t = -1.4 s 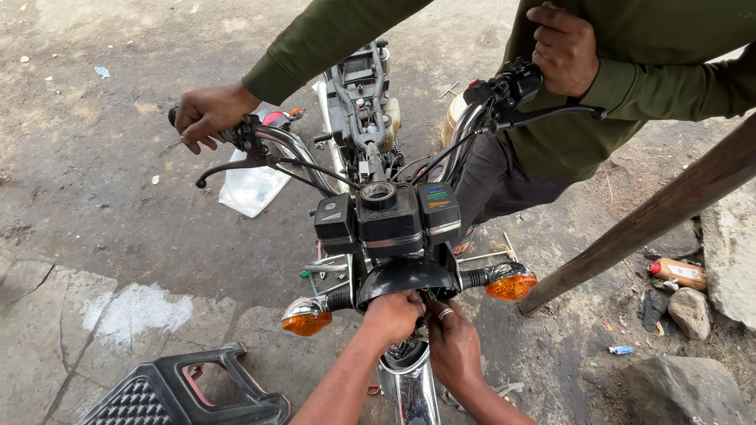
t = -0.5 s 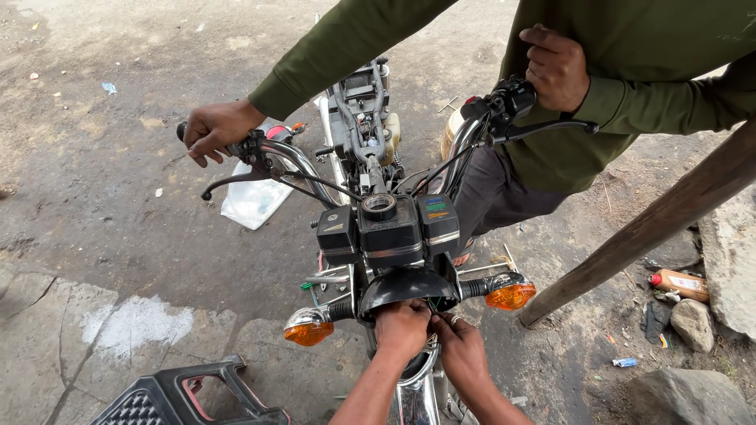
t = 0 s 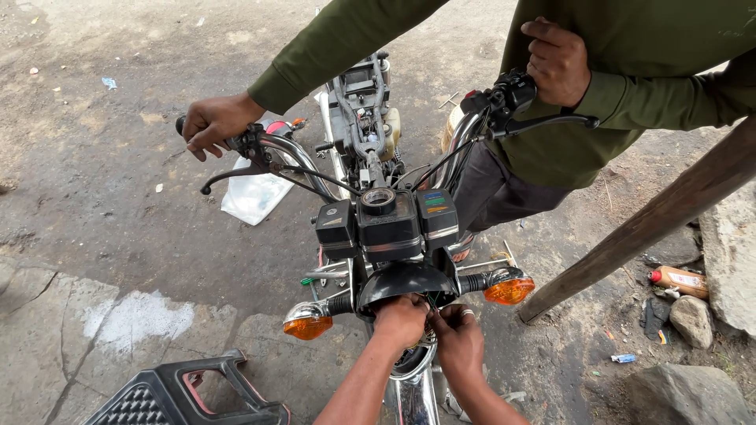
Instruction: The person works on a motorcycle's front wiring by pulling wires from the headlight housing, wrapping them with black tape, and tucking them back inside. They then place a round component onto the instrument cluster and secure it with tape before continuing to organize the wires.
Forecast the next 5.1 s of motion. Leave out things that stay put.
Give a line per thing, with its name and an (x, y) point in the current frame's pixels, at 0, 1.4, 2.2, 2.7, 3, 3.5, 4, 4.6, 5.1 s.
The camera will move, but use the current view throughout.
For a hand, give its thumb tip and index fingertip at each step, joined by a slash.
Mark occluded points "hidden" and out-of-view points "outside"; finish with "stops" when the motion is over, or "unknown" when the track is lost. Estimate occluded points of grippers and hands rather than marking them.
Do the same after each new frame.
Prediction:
right hand: (433, 314)/(441, 319) (430, 315)/(434, 307) (432, 314)/(430, 315) (434, 315)/(427, 323) (433, 320)/(426, 326) (430, 324)/(432, 316) (436, 310)/(434, 305) stops

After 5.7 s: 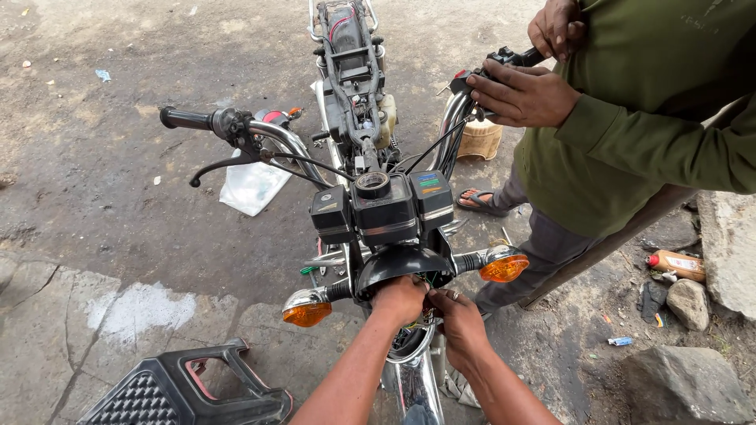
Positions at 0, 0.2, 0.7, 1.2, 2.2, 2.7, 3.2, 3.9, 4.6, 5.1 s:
roll of black electrical tape: (372, 183) (372, 183) (372, 183) (372, 183) (372, 183) (372, 183) (372, 183) (374, 183) (330, 221) (352, 361)
bundle of coloured wires: (426, 300) (427, 301) (424, 296) (422, 297) (407, 306) (398, 303) stops
left hand: (426, 285)/(418, 284) (432, 292)/(420, 291) (427, 286)/(420, 285) (418, 298)/(416, 294) unknown
right hand: (434, 292)/(428, 295) (434, 292)/(429, 295) (429, 301)/(429, 292) (421, 298)/(424, 301) (431, 298)/(429, 296) (425, 286)/(429, 287) (423, 292)/(419, 296) (423, 286)/(419, 289) (419, 298)/(423, 296) (420, 300)/(420, 306)

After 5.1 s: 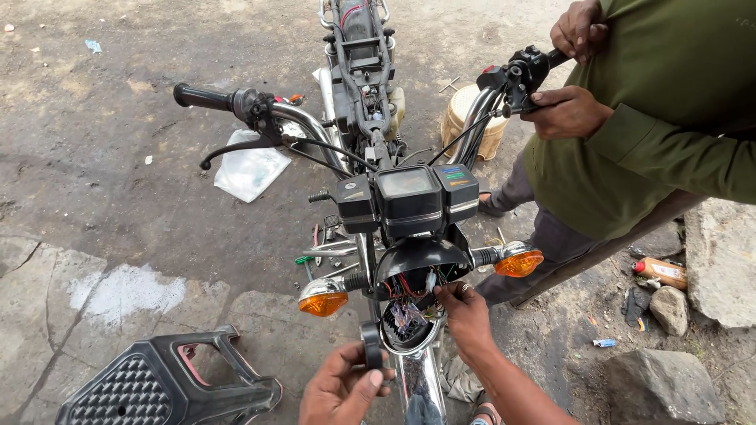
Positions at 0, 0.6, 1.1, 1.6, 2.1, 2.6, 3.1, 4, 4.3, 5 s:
roll of black electrical tape: (372, 346) (378, 347) (382, 352) (408, 322) (426, 307) (428, 309) (429, 314) (456, 202) (458, 201) (442, 238)
left hand: (373, 374)/(371, 345) (383, 376)/(376, 346) (386, 381)/(381, 354) (411, 347)/(409, 320) (432, 340)/(429, 310) (433, 341)/(430, 309) (427, 352)/(431, 316) (444, 253)/(460, 223) (454, 252)/(464, 222) (452, 264)/(437, 257)
right hand: (437, 290)/(436, 296) (440, 285)/(443, 287) (437, 285)/(443, 287) (448, 288)/(454, 282) (452, 322)/(454, 307) (458, 327)/(464, 318) (461, 317)/(462, 316) (496, 288)/(527, 234) (472, 250)/(485, 223) (464, 282)/(466, 271)

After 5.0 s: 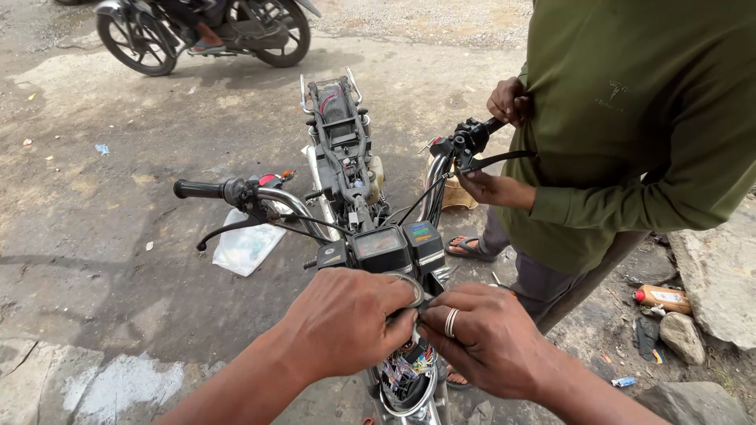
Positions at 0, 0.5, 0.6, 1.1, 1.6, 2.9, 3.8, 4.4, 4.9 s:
roll of black electrical tape: (402, 293) (374, 225) (373, 231) (377, 232) (364, 235) stops
strip of black tape: hidden hidden hidden (477, 370) (425, 348) (420, 348) (413, 338) hidden hidden
bundle of coloured wires: (413, 351) (413, 351) (413, 351) (413, 351) (413, 351) (411, 337) (407, 330) (412, 333) (414, 338)
left hand: (412, 317)/(399, 311) (373, 229)/(368, 228) (370, 237)/(366, 236) (380, 235)/(372, 225) (421, 356)/(428, 352) (393, 334)/(400, 329) (398, 318)/(413, 318) (405, 324)/(412, 318) (406, 327)/(412, 319)
right hand: (427, 333)/(428, 322) (461, 400)/(462, 391) (472, 402)/(471, 394) (480, 374)/(470, 365) (457, 381)/(418, 338) (436, 344)/(433, 340) (424, 337)/(425, 332) (421, 321)/(429, 323) (423, 324)/(426, 322)

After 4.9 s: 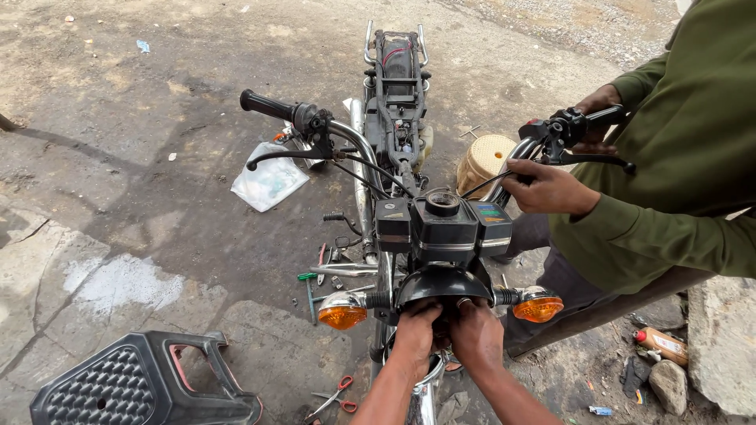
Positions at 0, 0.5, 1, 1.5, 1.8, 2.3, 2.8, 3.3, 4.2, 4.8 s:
left hand: (435, 306)/(442, 300) (441, 320)/(433, 303) (443, 308)/(449, 305) (443, 295)/(434, 283) (439, 298)/(436, 291) (434, 298)/(434, 291) (430, 296)/(433, 291) (436, 301)/(437, 291) (425, 302)/(424, 291) (414, 300)/(412, 292)

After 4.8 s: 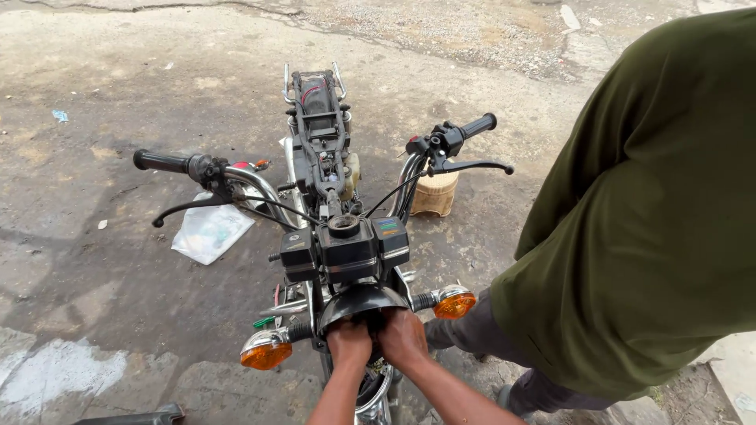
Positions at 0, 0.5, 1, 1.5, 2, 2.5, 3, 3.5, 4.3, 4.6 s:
right hand: (374, 319)/(377, 317) (381, 299)/(378, 287) (408, 339)/(409, 329) (392, 319)/(391, 318) (387, 312)/(387, 306) (388, 327)/(386, 302) (385, 353)/(381, 308) (388, 330)/(389, 321) (383, 315)/(390, 318) (386, 314)/(394, 322)

